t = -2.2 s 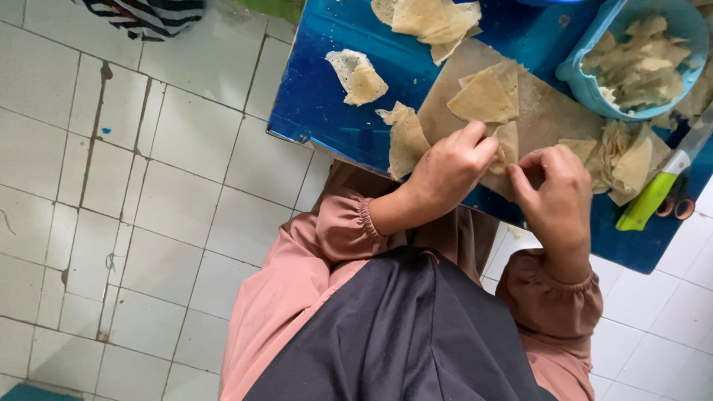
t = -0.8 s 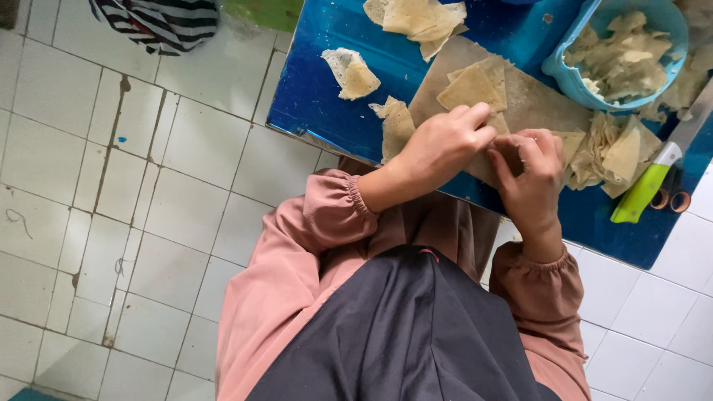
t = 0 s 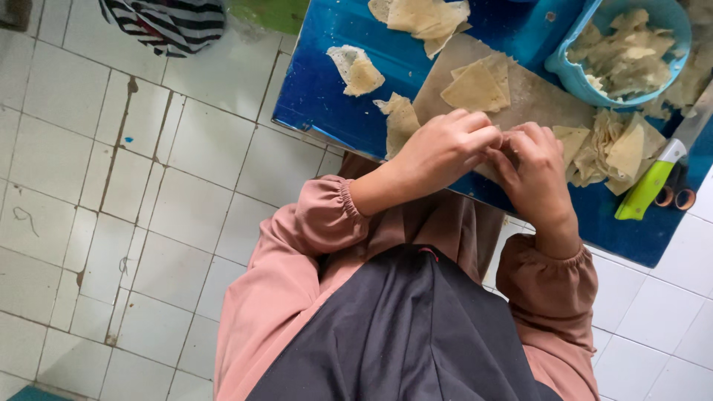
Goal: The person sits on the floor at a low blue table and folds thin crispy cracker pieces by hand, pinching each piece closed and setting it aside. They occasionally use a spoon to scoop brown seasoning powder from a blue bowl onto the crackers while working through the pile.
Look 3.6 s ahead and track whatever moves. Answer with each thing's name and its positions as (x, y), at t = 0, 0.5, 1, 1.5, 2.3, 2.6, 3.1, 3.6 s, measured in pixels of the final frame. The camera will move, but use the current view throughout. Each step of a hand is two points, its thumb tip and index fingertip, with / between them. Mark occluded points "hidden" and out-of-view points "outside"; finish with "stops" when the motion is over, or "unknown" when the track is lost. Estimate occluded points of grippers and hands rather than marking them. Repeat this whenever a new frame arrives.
thin beige wrapper piece: (475, 89) (475, 89) (475, 89) (475, 89) (490, 77) (493, 131) (492, 137) (494, 137)
left hand: (486, 150)/(491, 139) (474, 156)/(486, 130) (471, 127)/(477, 80) (455, 102)/(448, 85) (476, 100)/(493, 70) (477, 125)/(492, 92) (470, 143)/(490, 108) (472, 143)/(492, 110)
right hand: (491, 151)/(497, 143) (501, 152)/(504, 139) (502, 145)/(507, 126) (666, 24)/(675, 3) (489, 108)/(489, 102) (526, 120)/(524, 111) outside outside

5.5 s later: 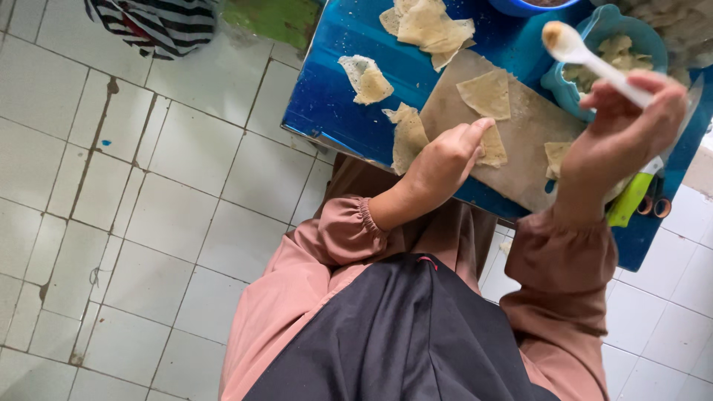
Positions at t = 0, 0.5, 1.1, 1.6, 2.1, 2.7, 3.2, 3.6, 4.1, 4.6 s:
white plastic spoon: (597, 65) hidden hidden hidden hidden hidden hidden hidden outside outside
thin beige wrapper piece: (490, 147) (490, 150) (487, 147) (486, 142) (483, 136) (485, 131) (478, 144) (482, 145) (644, 57) hidden
left hand: (476, 152)/(492, 119) (482, 159)/(476, 149) (474, 158)/(483, 139) (467, 161)/(471, 155) (464, 149)/(464, 145) (473, 142)/(483, 122) (461, 165)/(470, 141) (470, 152)/(480, 121) (452, 104)/(454, 74) (453, 96)/(461, 83)
right hand: (673, 102)/(635, 85) (535, 135)/(545, 140) (496, 152)/(509, 139) (488, 157)/(494, 156) (484, 155)/(488, 149) (476, 144)/(482, 140) (483, 156)/(487, 149) (485, 156)/(487, 141) (630, 80)/(647, 70) (632, 46)/(644, 25)

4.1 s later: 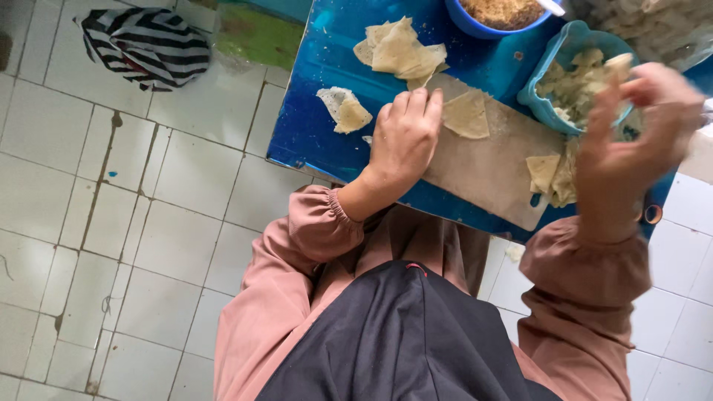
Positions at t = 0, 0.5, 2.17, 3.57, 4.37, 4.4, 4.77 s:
thin beige wrapper piece: (467, 115) (467, 115) (463, 151) stops
left hand: (437, 121)/(436, 92) (439, 111)/(445, 98) (447, 150)/(448, 144) (460, 146)/(455, 141) (462, 158)/(461, 143) (462, 159)/(463, 142) (454, 165)/(456, 159)
right hand: (606, 91)/(620, 82) (603, 59)/(612, 39) outside outside (490, 157)/(499, 146) (489, 157)/(498, 146) (471, 180)/(475, 163)

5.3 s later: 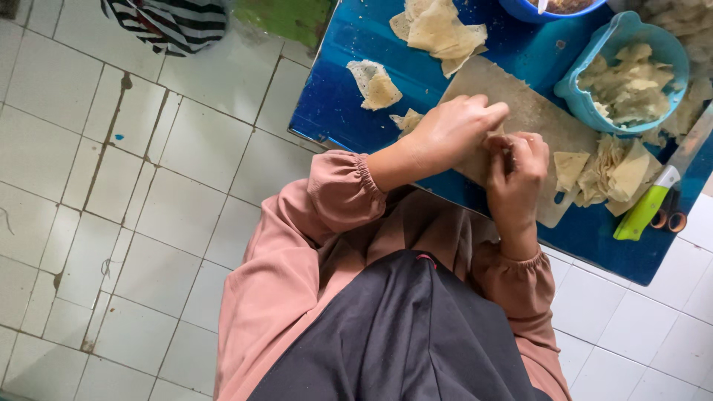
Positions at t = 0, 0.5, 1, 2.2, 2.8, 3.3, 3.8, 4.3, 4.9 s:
thin beige wrapper piece: (496, 136) (496, 132) (488, 155) (487, 144) hidden hidden hidden hidden hidden
thin beige wrapper piece: hidden hidden hidden hidden hidden hidden (449, 18) (466, 80) (489, 106)
left hand: (485, 134)/(485, 128) (481, 129)/(480, 124) (488, 145)/(483, 141) (450, 141)/(465, 103) (383, 108)/(376, 79) (392, 69)/(387, 47) (408, 54)/(409, 37) (463, 85)/(479, 74) (471, 87)/(479, 75)
right hand: (493, 145)/(494, 144) (496, 145)/(496, 141) (485, 165)/(492, 158) (492, 157)/(497, 142) (664, 63)/(687, 49) unknown

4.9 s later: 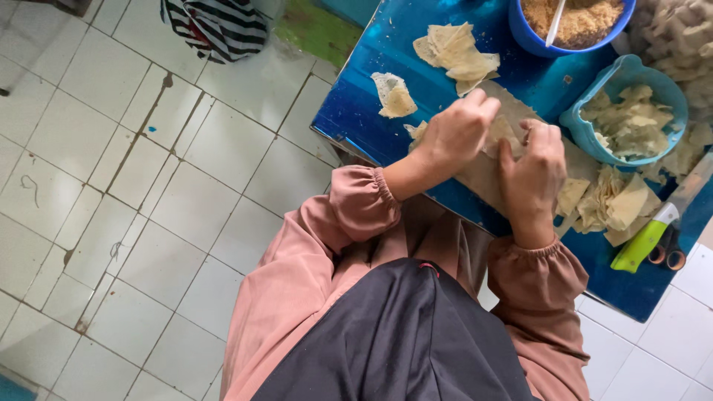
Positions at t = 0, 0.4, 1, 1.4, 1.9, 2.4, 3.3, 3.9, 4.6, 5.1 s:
white plastic spoon: (556, 20) (556, 20) (556, 20) (556, 20) (556, 20) (556, 20) (556, 20) (556, 20) outside outside
left hand: (485, 115)/(493, 105) (481, 41)/(482, 40) (493, 140)/(503, 125) (488, 142)/(493, 127) (484, 144)/(483, 129) (483, 143)/(486, 133) (492, 147)/(480, 136) (486, 141)/(482, 134) (481, 153)/(484, 143) (482, 150)/(480, 142)
right hand: (505, 142)/(520, 130) (520, 137)/(530, 129) (524, 143)/(530, 137) (513, 159)/(524, 152) (597, 98)/(598, 81) (595, 153)/(600, 147) (520, 162)/(507, 124) (586, 180)/(593, 151) outside outside

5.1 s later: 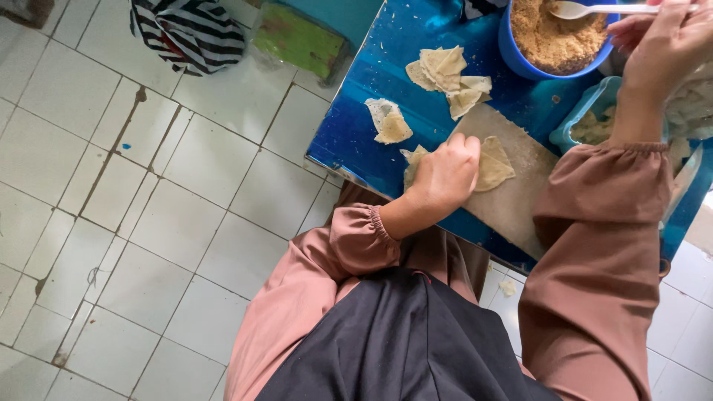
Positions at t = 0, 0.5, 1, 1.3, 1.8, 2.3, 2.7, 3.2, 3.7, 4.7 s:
white plastic spoon: (604, 9) (556, 146) (499, 185) (560, 99) (538, 54) stops
thin beige wrapper piece: (491, 165) (490, 158) (491, 157) (491, 159) (486, 166) (482, 169) (483, 160) (486, 155) (486, 155) (493, 129)
left hand: (471, 162)/(469, 154) (465, 152)/(463, 148) (475, 150)/(468, 148) (480, 157)/(479, 154) (479, 165)/(475, 163) (464, 173)/(462, 172) (459, 195)/(460, 174) (480, 155)/(481, 144) (478, 153)/(489, 144) (474, 131)/(479, 131)
right hand: outside/(643, 4) (629, 149)/(605, 154) (502, 217)/(504, 211) (552, 151)/(558, 133) (505, 163)/(518, 168) (500, 173)/(506, 164) (492, 188)/(485, 170) (493, 157)/(496, 153) (489, 152)/(494, 146) (499, 129)/(504, 128)

